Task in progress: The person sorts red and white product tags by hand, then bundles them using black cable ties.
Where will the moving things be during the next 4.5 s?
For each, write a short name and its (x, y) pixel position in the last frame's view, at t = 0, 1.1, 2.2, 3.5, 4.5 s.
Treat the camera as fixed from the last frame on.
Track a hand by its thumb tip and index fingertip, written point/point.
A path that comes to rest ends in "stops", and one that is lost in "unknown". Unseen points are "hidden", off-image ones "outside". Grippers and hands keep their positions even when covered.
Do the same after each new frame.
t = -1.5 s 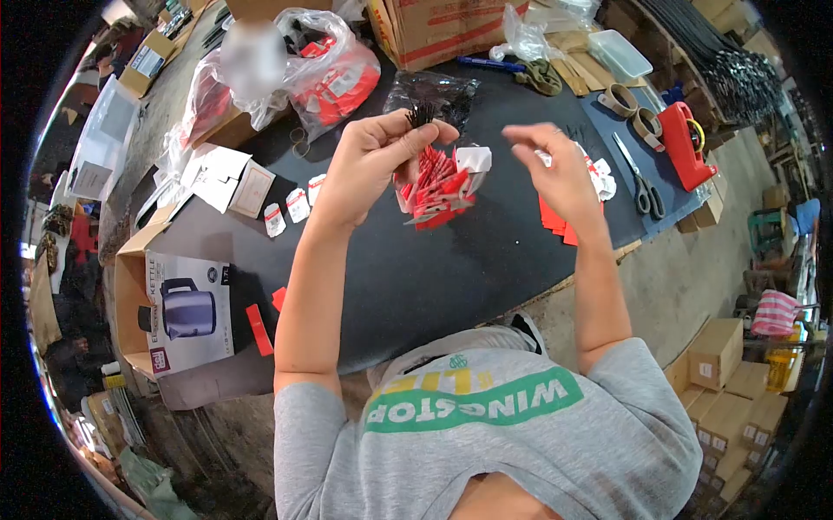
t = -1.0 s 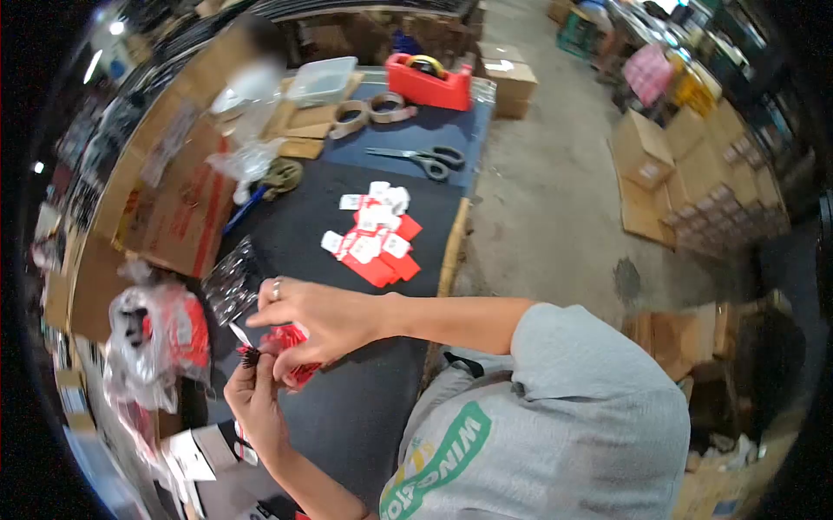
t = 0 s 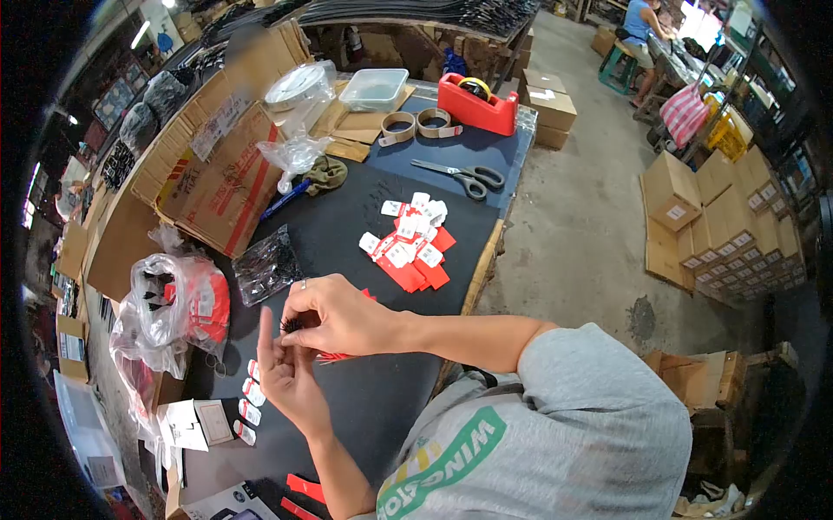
large bundle of red and white tags with black ties: (332, 341) (317, 358) (303, 340) (302, 377) (306, 380)
small bunch of red and white tags: (397, 257) (397, 257) (397, 257) (391, 257) (382, 267)
left hand: (299, 334)/(267, 311) (288, 330)/(297, 332) (296, 348)/(290, 337) (278, 377)/(283, 378) (275, 379)/(279, 378)
right hand: (291, 340)/(294, 324) (285, 340)/(241, 305) (291, 339)/(288, 325) (361, 230)/(374, 204) (358, 224)/(359, 216)

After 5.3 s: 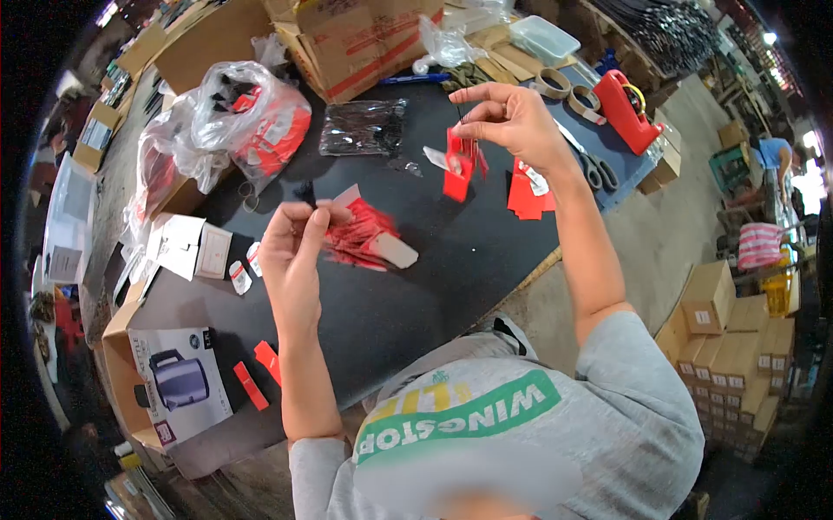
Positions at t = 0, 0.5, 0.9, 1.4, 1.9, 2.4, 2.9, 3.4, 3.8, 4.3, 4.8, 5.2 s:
large bundle of red and white tags with black ties: (359, 235) (350, 228) (375, 238) (388, 229) (390, 227) (385, 226) (388, 226) (396, 236) (400, 219) (419, 202) (415, 219) (419, 212)
small bunch of red and white tags: (459, 162) (376, 237) (393, 241) hidden hidden hidden hidden hidden hidden hidden hidden hidden
red and white tag with black tie: hidden hidden hidden hidden hidden hidden hidden (522, 168) (520, 163) (437, 211) hidden hidden
left hand: (322, 211)/(325, 215) (332, 170)/(339, 177) (353, 178)/(361, 178) (374, 181)/(378, 176) (372, 179)/(375, 173) (364, 178)/(368, 172) (362, 180)/(363, 172) (372, 195)/(373, 191) (378, 175)/(385, 176) (394, 150)/(404, 149) (402, 160)/(409, 161) (406, 159)/(410, 158)
right hand: (462, 129)/(455, 102) (352, 187)/(336, 155) (363, 169)/(350, 128) (367, 138)/(358, 133) (372, 133)/(363, 134) (394, 84)/(346, 53) (418, 125)/(369, 84) (484, 130)/(499, 119) (482, 114)/(483, 112) (423, 145)/(418, 143) (419, 115)/(410, 98) (412, 121)/(407, 119)

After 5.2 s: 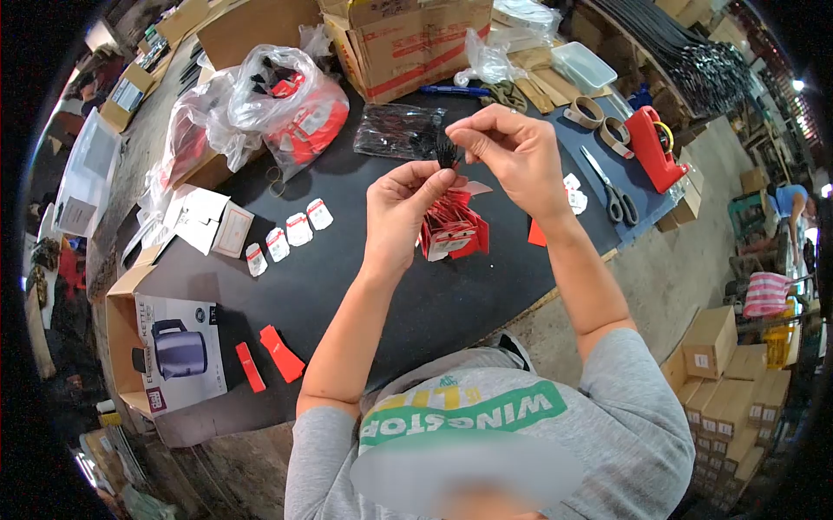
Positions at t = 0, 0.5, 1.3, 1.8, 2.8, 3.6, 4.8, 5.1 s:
large bundle of red and white tags with black ties: (452, 224) (456, 221) (436, 248) (423, 248) (426, 234) (399, 252) (412, 252) (409, 258)
small bunch of red and white tags: (553, 216) (553, 216) (553, 216) (548, 210) (560, 210) (438, 269) hidden hidden
left hand: (445, 170)/(449, 170) (450, 170)/(454, 168) (428, 204)/(428, 202) (415, 207)/(417, 204) (399, 201)/(397, 195) (398, 189)/(405, 194) (411, 200)/(418, 203) (409, 202)/(418, 204)
right hand: (458, 135)/(453, 132) (473, 138)/(466, 110) (543, 150)/(569, 164) (524, 154)/(545, 146) (543, 146)/(538, 130) (411, 195)/(398, 173) (418, 163)/(399, 154) (418, 165)/(393, 159)

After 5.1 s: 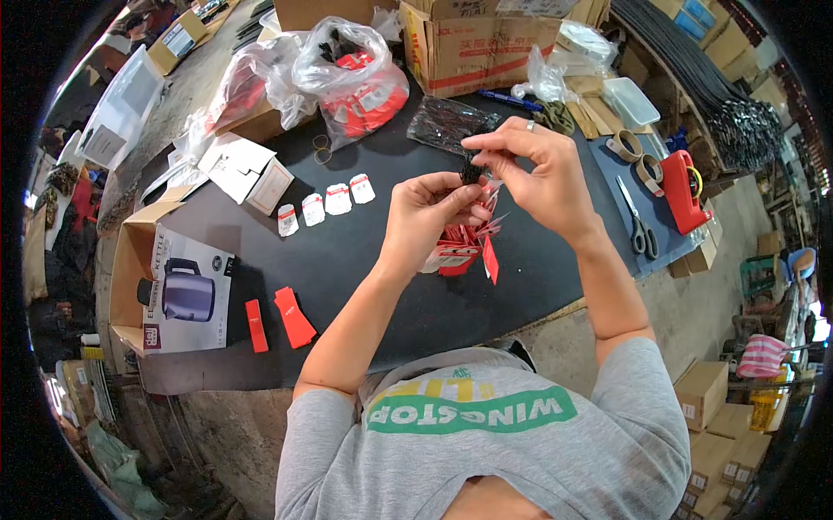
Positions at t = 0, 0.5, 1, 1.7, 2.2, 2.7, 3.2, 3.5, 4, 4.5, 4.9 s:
large bundle of red and white tags with black ties: (463, 237) (465, 232) (464, 232) (465, 237) (454, 286) (446, 248) (426, 257) (445, 257) (455, 278) (446, 298) (447, 333)
left hand: (472, 186)/(479, 190) (476, 180)/(484, 183) (475, 181)/(483, 181) (473, 187)/(478, 157) (475, 235)/(474, 166) (449, 214)/(447, 173) (417, 209)/(423, 208) (434, 206)/(442, 206) (452, 225)/(460, 222) (447, 246)/(453, 241) (455, 271)/(464, 269)
right hand: (491, 153)/(471, 141) (488, 158)/(487, 140) (494, 175)/(472, 133) (516, 151)/(507, 103) (492, 244)/(472, 223) (452, 199)/(452, 193) (442, 199)/(428, 141) (452, 200)/(418, 149) (509, 196)/(464, 141) (488, 228)/(462, 185) (470, 285)/(458, 262)

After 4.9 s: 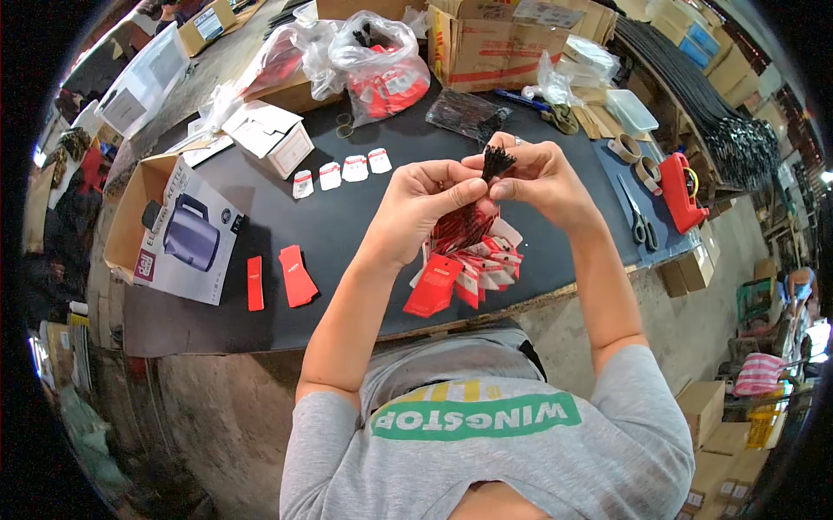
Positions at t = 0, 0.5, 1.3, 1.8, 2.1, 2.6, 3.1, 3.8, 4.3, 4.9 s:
large bundle of red and white tags with black ties: (466, 250) (497, 235) (539, 168) (561, 169) (569, 185) (582, 184) (583, 184) (578, 183) (526, 187) (516, 215)
piece of clear tape: hidden hidden hidden hidden hidden (701, 208) (702, 219) (695, 231) (675, 242) (547, 166)
left hand: (478, 183)/(485, 185) (522, 189)/(523, 191) (540, 118)/(541, 126) (552, 121)/(554, 125) (556, 145)/(554, 147) (570, 151)/(556, 156) (572, 151)/(556, 162) (565, 153)/(551, 160) (509, 146)/(503, 151) (514, 162)/(516, 165)
right hand: (491, 197)/(480, 179) (536, 201)/(524, 177) (575, 123)/(568, 127) (618, 168)/(614, 165) (708, 198)/(709, 199) (702, 203)/(700, 208) (709, 216)/(703, 218) (704, 220)/(700, 219) (681, 236)/(680, 235) (555, 172)/(583, 111)

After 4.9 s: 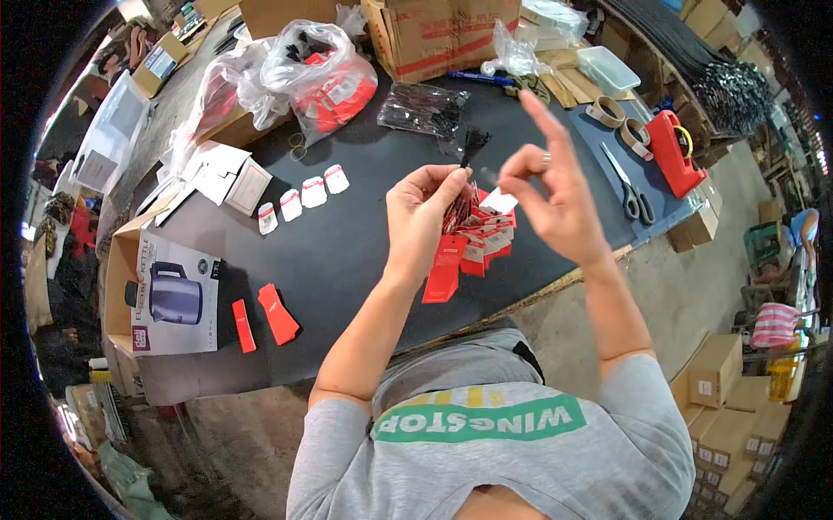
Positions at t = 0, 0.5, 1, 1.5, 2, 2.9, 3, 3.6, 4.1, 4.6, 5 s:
large bundle of red and white tags with black ties: (471, 234) (469, 234) (473, 223) (466, 250) (469, 249) (468, 235) (470, 235) (432, 209) (421, 270) (409, 272) (419, 231)
piece of clear tape: (495, 178) (466, 169) (473, 167) (479, 186) (482, 191) hidden hidden hidden hidden hidden hidden
left hand: (459, 173)/(465, 174) (467, 178)/(470, 174) (466, 178)/(469, 175) (473, 192)/(478, 189) (481, 198)/(449, 132) (456, 176)/(443, 164) (457, 175)/(445, 164) (444, 160)/(437, 152) (446, 211)/(455, 210) (441, 255)/(455, 241) (419, 194)/(414, 184)
right hand: (507, 181)/(532, 98) (477, 171)/(500, 90) (476, 167)/(509, 97) (492, 184)/(484, 77) (501, 196)/(475, 89) (524, 132)/(499, 110) (491, 155)/(476, 131) (453, 154)/(457, 146) (465, 200)/(463, 177) (450, 237)/(460, 217) (424, 188)/(430, 177)

